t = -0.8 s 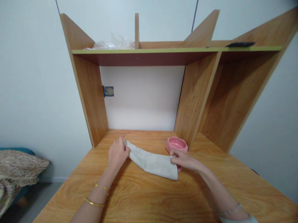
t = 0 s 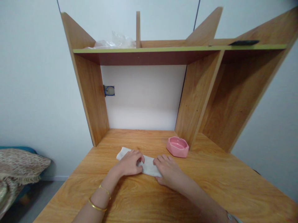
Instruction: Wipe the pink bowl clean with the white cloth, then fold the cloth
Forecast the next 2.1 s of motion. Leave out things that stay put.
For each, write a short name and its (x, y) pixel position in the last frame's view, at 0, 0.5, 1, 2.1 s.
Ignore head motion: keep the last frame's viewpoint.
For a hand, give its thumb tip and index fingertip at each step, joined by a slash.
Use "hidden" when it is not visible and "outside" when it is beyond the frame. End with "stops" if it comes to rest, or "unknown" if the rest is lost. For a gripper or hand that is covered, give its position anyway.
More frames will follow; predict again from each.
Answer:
white cloth: (148, 165) (146, 153) (146, 156) (161, 152)
left hand: (140, 168)/(143, 164) (142, 156)/(141, 155) (145, 154)/(143, 146) (153, 162)/(158, 153)
right hand: (157, 178)/(155, 168) (155, 159)/(153, 157) (151, 163)/(151, 160) (162, 148)/(162, 145)

